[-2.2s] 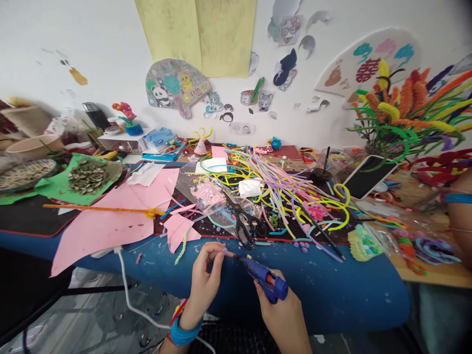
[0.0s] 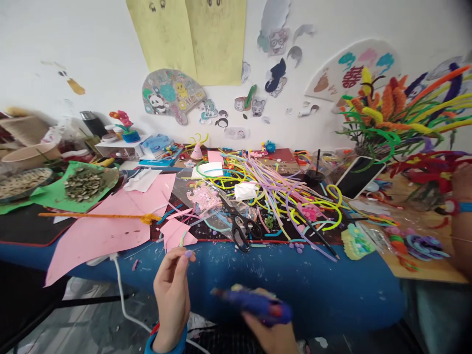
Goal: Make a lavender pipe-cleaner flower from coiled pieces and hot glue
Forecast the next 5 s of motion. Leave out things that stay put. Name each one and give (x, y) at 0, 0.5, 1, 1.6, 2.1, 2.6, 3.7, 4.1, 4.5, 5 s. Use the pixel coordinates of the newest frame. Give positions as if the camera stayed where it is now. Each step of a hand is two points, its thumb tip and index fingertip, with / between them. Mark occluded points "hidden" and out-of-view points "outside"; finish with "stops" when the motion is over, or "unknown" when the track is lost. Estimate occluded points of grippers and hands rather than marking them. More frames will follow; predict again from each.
blue hot glue gun: (254, 305) hidden hidden (281, 301) (281, 301) (282, 301) (280, 293) (299, 288) (266, 263) (222, 239)
lavender pipe-cleaner coil: (188, 254) (211, 261) (232, 282) (234, 285) (234, 285) (233, 285) (223, 281) (223, 281) (268, 353) (260, 295)
left hand: (183, 253)/(185, 254) (209, 261)/(209, 270) (227, 277)/(229, 285) (230, 280)/(232, 287) (230, 279)/(232, 287) (228, 279)/(231, 288) (218, 272)/(220, 283) (223, 273)/(223, 286) (277, 347)/outside (256, 288)/(256, 297)

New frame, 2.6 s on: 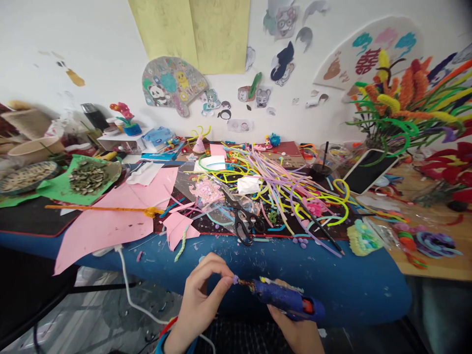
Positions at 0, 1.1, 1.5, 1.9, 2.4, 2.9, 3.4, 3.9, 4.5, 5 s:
blue hot glue gun: (286, 299) (284, 290) (304, 285) (270, 258) (224, 233) stops
lavender pipe-cleaner coil: (235, 279) (225, 275) (225, 275) (271, 347) (264, 290) (263, 270) (261, 269) (261, 272) (260, 272) (261, 277)
lavender pipe-cleaner coil: (304, 246) (304, 246) (304, 246) (304, 246) (304, 244) (298, 244) (272, 274) (265, 273) (264, 273) (264, 277)
left hand: (230, 273)/(233, 281) (220, 266)/(222, 276) (225, 267)/(225, 280) (280, 341)/(266, 348) (258, 283)/(258, 291) (256, 262)/(256, 274) (254, 263)/(256, 275) (255, 265)/(257, 278) (250, 267)/(254, 280) (253, 273)/(257, 284)
right hand: (268, 293)/(273, 309) (270, 289)/(269, 289) (281, 280)/(278, 298) (265, 269)/(254, 265) (306, 247)/(304, 245) (300, 248)/(298, 246) (273, 275)/(286, 276) (267, 274)/(278, 283) (270, 277)/(280, 283) (269, 278)/(285, 285)

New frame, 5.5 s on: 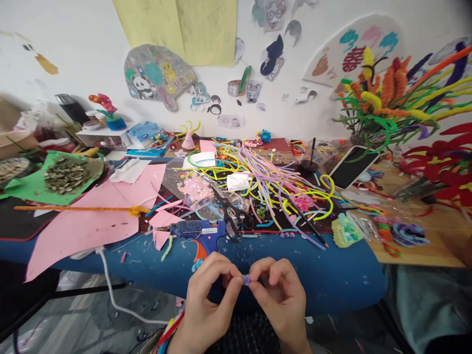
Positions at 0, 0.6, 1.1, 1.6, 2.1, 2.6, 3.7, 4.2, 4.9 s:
blue hot glue gun: (206, 232) (206, 232) (206, 232) (180, 233) (218, 239) (291, 269) hidden hidden (269, 292)
lavender pipe-cleaner coil: (245, 279) (242, 282) (242, 282) (258, 247) (259, 243) stops
lavender pipe-cleaner coil: (248, 280) (246, 283) (246, 284) (260, 247) (262, 244) stops
left hand: (237, 274)/(240, 286) (233, 274)/(238, 289) (233, 274)/(237, 283) (206, 265)/(212, 276) (242, 304)/(236, 323) (273, 299)/(264, 328) (264, 274)/(260, 273) (241, 325)/(240, 303) (242, 309)/(243, 311)
right hand: (254, 280)/(272, 288) (254, 287)/(271, 294) (251, 285)/(267, 301) (265, 249)/(273, 258) (270, 271)/(266, 263) (289, 285)/(267, 270) unknown

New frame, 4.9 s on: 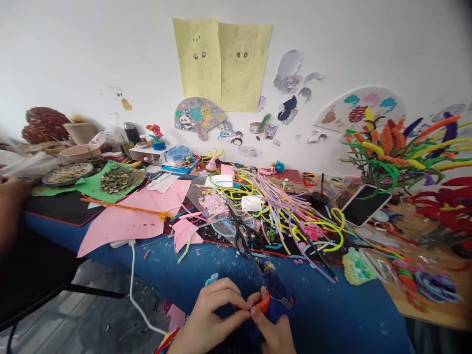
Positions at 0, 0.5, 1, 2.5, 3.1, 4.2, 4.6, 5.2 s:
blue hot glue gun: (274, 289) (276, 293) (280, 294) (274, 293) (264, 271) (243, 237) stops
lavender pipe-cleaner coil cluster: hidden hidden (243, 299) (224, 279) (249, 336) (252, 282) stops
lavender pipe-cleaner coil: (296, 262) (296, 262) (296, 262) (296, 262) (296, 262) (281, 263) (254, 282) (257, 286)
left hand: (249, 310)/(250, 313) (248, 312)/(250, 315) (240, 295)/(240, 304) (221, 276)/(222, 285) (251, 329)/(244, 333) (248, 277)/(249, 285) (247, 280)/(247, 287) (248, 281)/(248, 287)
right hand: (254, 304)/(251, 304) (252, 301)/(251, 310) (260, 297)/(254, 305) (255, 301)/(257, 318) (269, 280)/(247, 278) (285, 267)/(285, 265) (257, 278)/(267, 285) (263, 287)/(272, 301)

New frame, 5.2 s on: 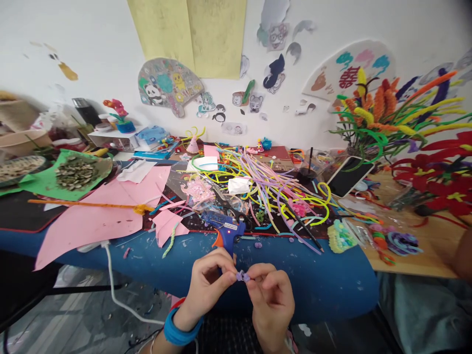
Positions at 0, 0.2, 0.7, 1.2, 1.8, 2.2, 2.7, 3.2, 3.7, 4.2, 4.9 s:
blue hot glue gun: (227, 228) (227, 228) (227, 228) (227, 228) (227, 228) (227, 228) (227, 228) (243, 250) (260, 270) (256, 278) (257, 278)
lavender pipe-cleaner coil cluster: (240, 276) (240, 277) (241, 279) (241, 281) (246, 294) (247, 294) (245, 298) (262, 328) (211, 267) stops
lavender pipe-cleaner coil: (246, 278) (247, 281) (245, 283) (243, 283) (248, 296) (248, 297) (247, 302) (264, 333) (214, 268) stops
left hand: (236, 275)/(236, 279) (236, 274)/(237, 279) (238, 276)/(239, 281) (238, 277)/(238, 283) (244, 288)/(242, 295) (245, 290)/(242, 298) (241, 294)/(239, 302) (264, 324)/(255, 330) (205, 264)/(206, 272) stops
right hand: (253, 278)/(263, 291) (254, 284)/(262, 302) (249, 292)/(252, 313) (250, 288)/(256, 306) (250, 280)/(241, 281) (247, 284)/(244, 289) (289, 250)/(287, 265) (249, 265)/(235, 266) (273, 279)/(246, 280) (265, 290)/(243, 287) (263, 288)/(244, 287)

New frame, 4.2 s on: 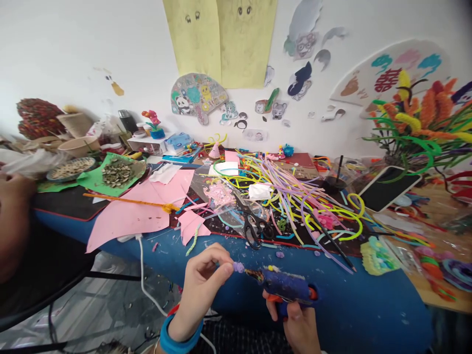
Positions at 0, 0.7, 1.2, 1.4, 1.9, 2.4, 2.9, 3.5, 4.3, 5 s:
blue hot glue gun: (286, 286) (286, 286) (288, 288) (288, 289) (290, 290) (290, 294) (292, 297) (301, 274) (263, 243) (239, 224)
lavender pipe-cleaner coil cluster: (237, 266) (237, 268) (239, 268) (239, 268) (240, 268) (241, 271) (238, 271) (230, 274) (278, 307) (260, 271)
lavender pipe-cleaner coil: (241, 268) (241, 269) (242, 269) (241, 270) (241, 269) (242, 272) (240, 272) (232, 276) (280, 308) (261, 272)
lavender pipe-cleaner coil: (316, 253) (316, 253) (316, 253) (316, 253) (316, 253) (316, 253) (316, 253) (316, 253) (316, 253) (307, 257)
left hand: (230, 262)/(230, 270) (230, 263)/(230, 270) (233, 264)/(235, 268) (233, 265)/(237, 263) (236, 268)/(239, 265) (238, 269)/(242, 270) (235, 267)/(236, 273) (230, 269)/(230, 275) (279, 303)/(277, 307) (258, 266)/(258, 271)
right hand: (292, 301)/(266, 295) (289, 299)/(267, 295) (289, 301)/(270, 296) (287, 301)/(271, 295) (288, 303)/(273, 290) (289, 306)/(273, 308) (286, 304)/(274, 301) (295, 280)/(279, 278) unknown

